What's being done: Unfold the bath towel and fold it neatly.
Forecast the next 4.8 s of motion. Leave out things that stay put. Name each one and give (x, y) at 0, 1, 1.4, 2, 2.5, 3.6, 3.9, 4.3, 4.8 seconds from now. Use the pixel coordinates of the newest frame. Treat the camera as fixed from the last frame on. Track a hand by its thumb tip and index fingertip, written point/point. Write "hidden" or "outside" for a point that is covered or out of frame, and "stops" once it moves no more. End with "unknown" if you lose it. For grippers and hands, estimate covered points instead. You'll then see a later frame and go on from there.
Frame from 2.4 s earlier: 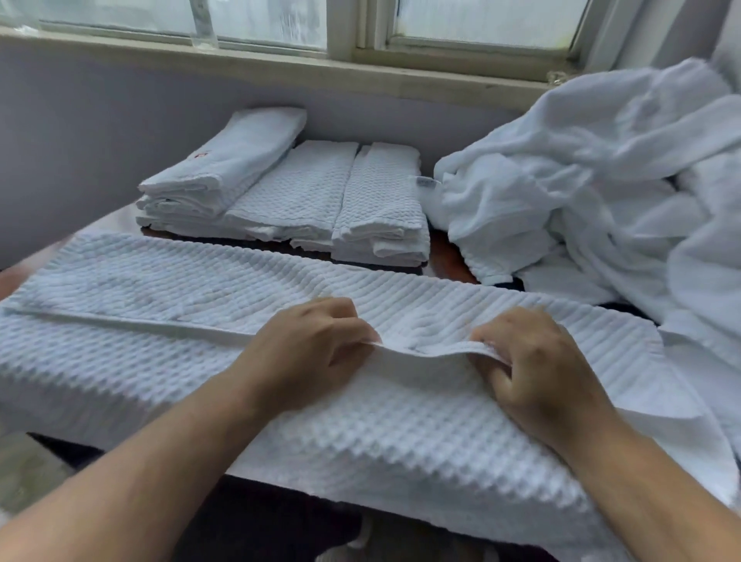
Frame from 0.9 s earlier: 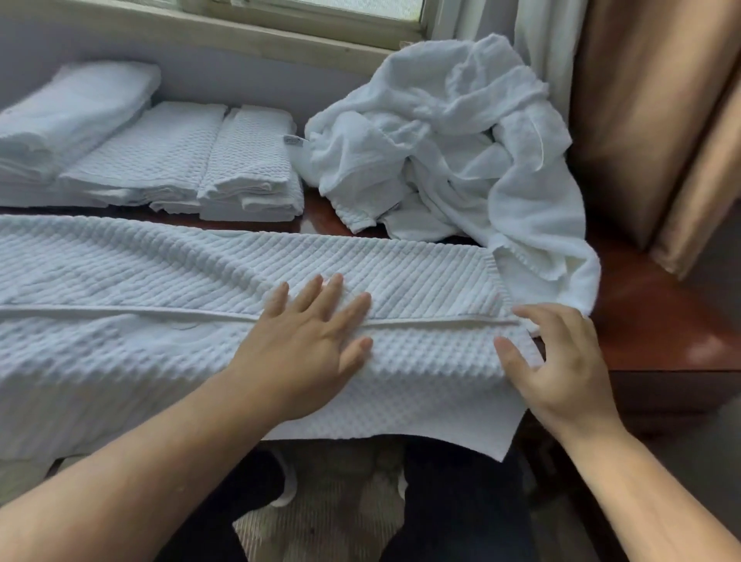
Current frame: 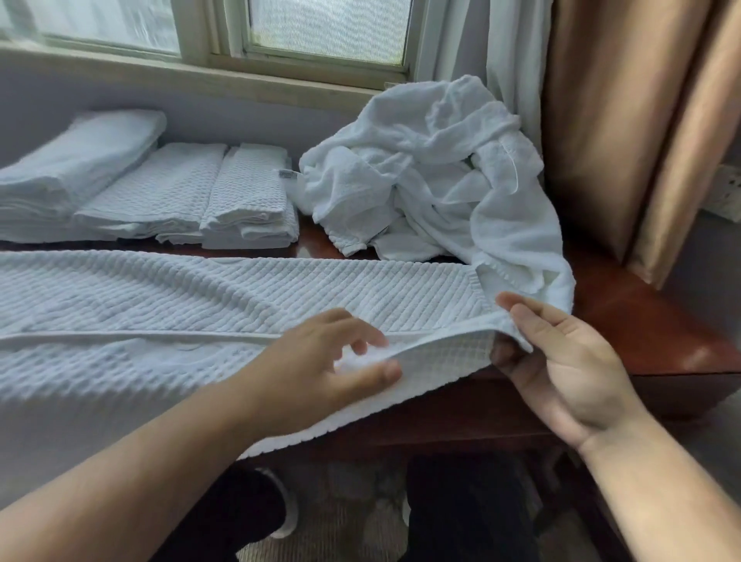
white waffle-textured towel: (220, 336) (295, 307) (282, 316) (128, 282) (89, 299) (111, 317) (106, 313) (149, 310) (201, 315)
left hand: (397, 362)/(386, 354) (377, 246)/(343, 249) (307, 258)/(305, 237) outside outside outside outside (170, 273)/(171, 235) (231, 291)/(229, 254)
right hand: (514, 310)/(500, 298) (457, 234)/(475, 266) (446, 267)/(463, 262) (26, 360)/(48, 316) (1, 276)/(21, 276) (65, 239)/(87, 246) (114, 261)/(140, 268) (214, 257)/(254, 271) (309, 262)/(341, 274)

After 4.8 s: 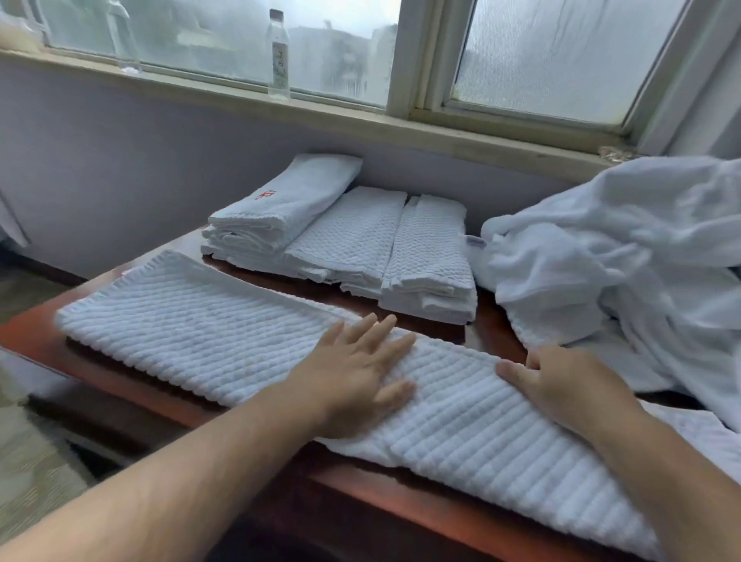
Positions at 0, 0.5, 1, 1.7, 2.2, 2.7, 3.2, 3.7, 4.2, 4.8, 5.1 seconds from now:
white waffle-textured towel: (370, 388) (390, 399) (377, 394) (399, 400) (398, 391) (403, 395) (413, 407) (288, 380) (199, 329) (198, 325) (239, 339)
left hand: (413, 380)/(412, 329) (447, 397)/(435, 339) (428, 370)/(418, 328) (485, 377)/(457, 356) (492, 356)/(470, 334) (577, 443)/(567, 388) (544, 386)/(556, 409) (239, 342)/(250, 323) (47, 232)/(121, 258) (96, 252)/(123, 232) (191, 287)/(189, 263)
right hand: (496, 360)/(532, 384) (578, 385)/(610, 411) (585, 377)/(589, 380) (698, 415)/(711, 433) (711, 418)/(724, 438) (706, 439)/outside outside/(698, 435) (297, 280)/(303, 281) (148, 216)/(137, 214) (194, 300)/(194, 296) (209, 323)/(219, 286)

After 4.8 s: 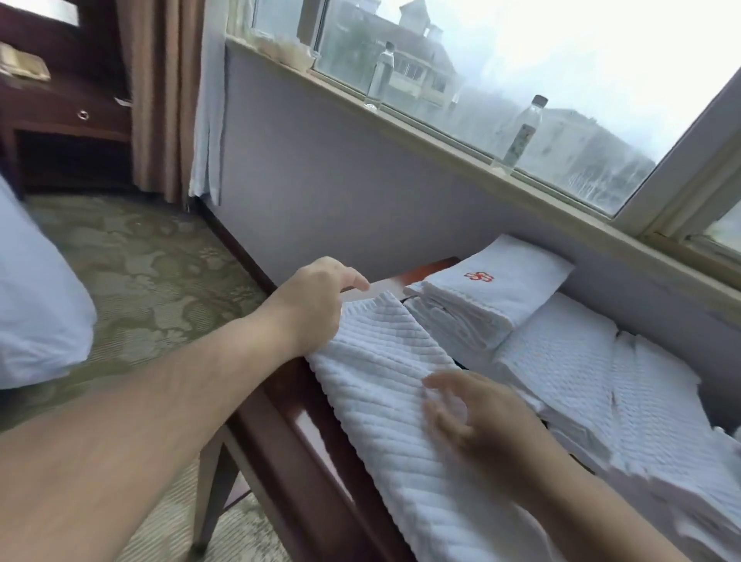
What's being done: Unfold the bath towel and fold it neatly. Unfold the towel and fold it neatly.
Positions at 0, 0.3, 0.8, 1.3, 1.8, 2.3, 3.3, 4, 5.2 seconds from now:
white waffle-textured towel: (411, 423) (443, 458) (446, 471) (454, 470) (490, 521) outside (665, 427) (591, 356) (594, 355)
left hand: (342, 295)/(370, 284) (409, 368)/(402, 330) (426, 353)/(411, 316) (425, 394)/(397, 353) (543, 479)/(498, 419) (477, 451)/(466, 426) (607, 406)/(593, 380) (550, 332)/(520, 331) (604, 454)/(564, 396)
right hand: (424, 399)/(418, 387) (435, 437)/(438, 381) (462, 451)/(455, 393) (513, 442)/(503, 426) outside outside (718, 354)/(721, 338) (648, 341)/(647, 353) outside

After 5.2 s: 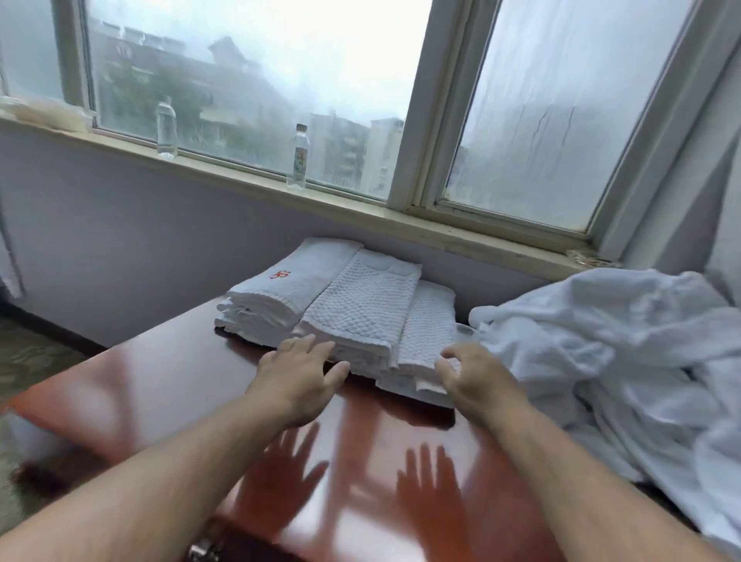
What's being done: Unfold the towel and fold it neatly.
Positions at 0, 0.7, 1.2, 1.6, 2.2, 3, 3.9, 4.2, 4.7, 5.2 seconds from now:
white towel with dark purple emblem: hidden outside outside outside (637, 430) (639, 425) (569, 429) (555, 427) (563, 407) (522, 445)
white towel with red flower emblem: hidden outside outside outside outside outside (642, 526) stops
left hand: (346, 360)/(331, 336) (625, 492)/(614, 443) (662, 471)/(644, 413) (589, 408)/(611, 434) (606, 451)/(605, 425) (591, 409)/(611, 405) (523, 391)/(525, 371) (551, 437)/(537, 391) (547, 406)/(534, 377) (538, 403)/(503, 422)
right hand: (439, 358)/(435, 369) (738, 486)/outside (717, 440)/(736, 453) outside (672, 368)/(668, 396) (690, 389)/(666, 392) (623, 387)/(659, 388) (578, 391)/(584, 375) (579, 376)/(586, 355) (570, 405)/(573, 418)

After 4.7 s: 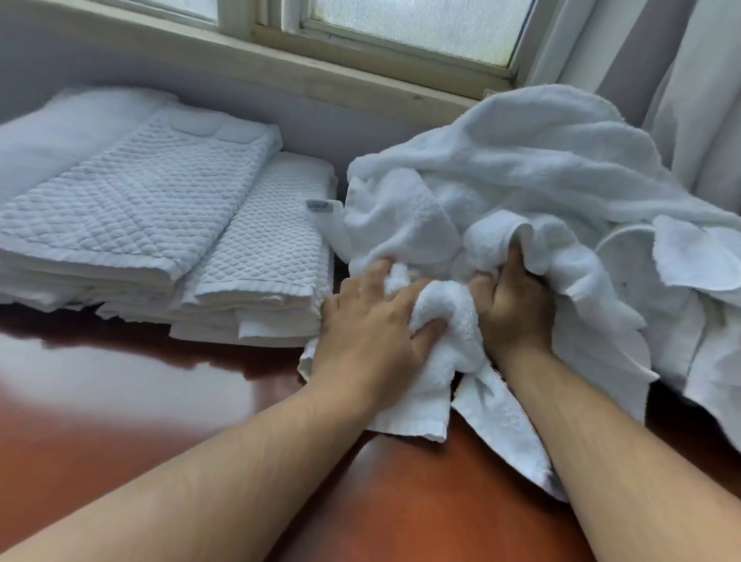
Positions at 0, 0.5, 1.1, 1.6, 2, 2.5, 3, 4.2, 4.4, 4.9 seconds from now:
white towel with dark purple emblem: (463, 313) (374, 427) (209, 440) (265, 405) (260, 398) (292, 394) outside (182, 558) (245, 522) (283, 445)
left hand: (440, 319)/(426, 276) (377, 378)/(341, 388) outside (144, 224)/(123, 177) outside/(328, 462) (168, 295)/(194, 346) outside outside/(85, 528) (75, 399)/(103, 370) (166, 439)/(153, 386)
right hand: (486, 267)/(497, 234) (464, 330)/(469, 347) outside/(672, 224) (535, 239)/(531, 308) (445, 381)/(467, 367) (401, 449)/(427, 396) (446, 297)/(418, 391) (383, 485)/(405, 461) (425, 438)/(441, 409) (235, 499)/(293, 417)

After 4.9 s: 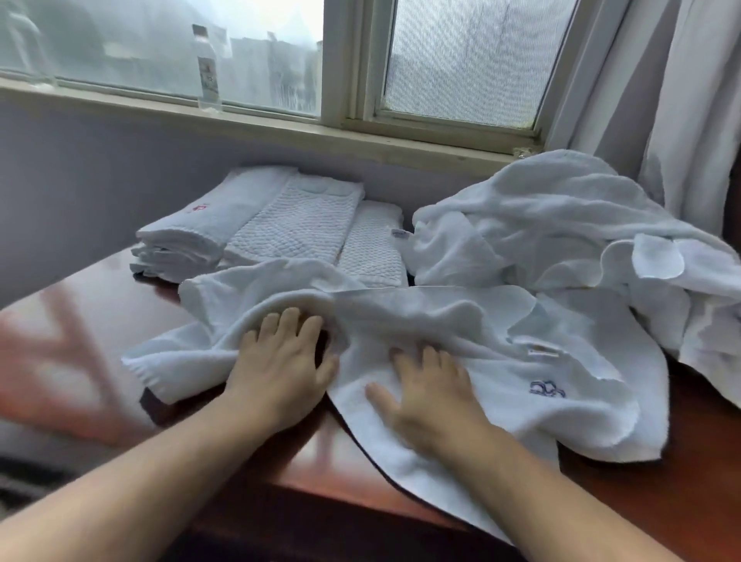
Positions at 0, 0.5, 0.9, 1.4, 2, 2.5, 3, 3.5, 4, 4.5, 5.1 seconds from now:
white towel with dark purple emblem: (394, 359) (393, 384) (383, 387) (374, 403) (372, 426) (346, 417) (334, 385) (322, 385) (326, 392) (331, 374) (363, 414)
left hand: (335, 349)/(320, 327) (296, 367)/(282, 374) (299, 336)/(306, 322) (304, 363)/(297, 355) (290, 403)/(306, 398) (305, 356)/(302, 319) (261, 377)/(258, 376) (221, 408)/(231, 344) (225, 373)/(236, 354) (225, 432)/(246, 345) (315, 368)/(307, 339)
right hand: (370, 384)/(392, 355) (429, 367)/(446, 361) (363, 425)/(391, 444) (373, 367)/(397, 341) (378, 359)/(384, 361) (334, 386)/(349, 353) (329, 346)/(334, 354) (305, 370)/(297, 360) (300, 389)/(294, 368) (302, 377)/(307, 335) (435, 371)/(452, 359)

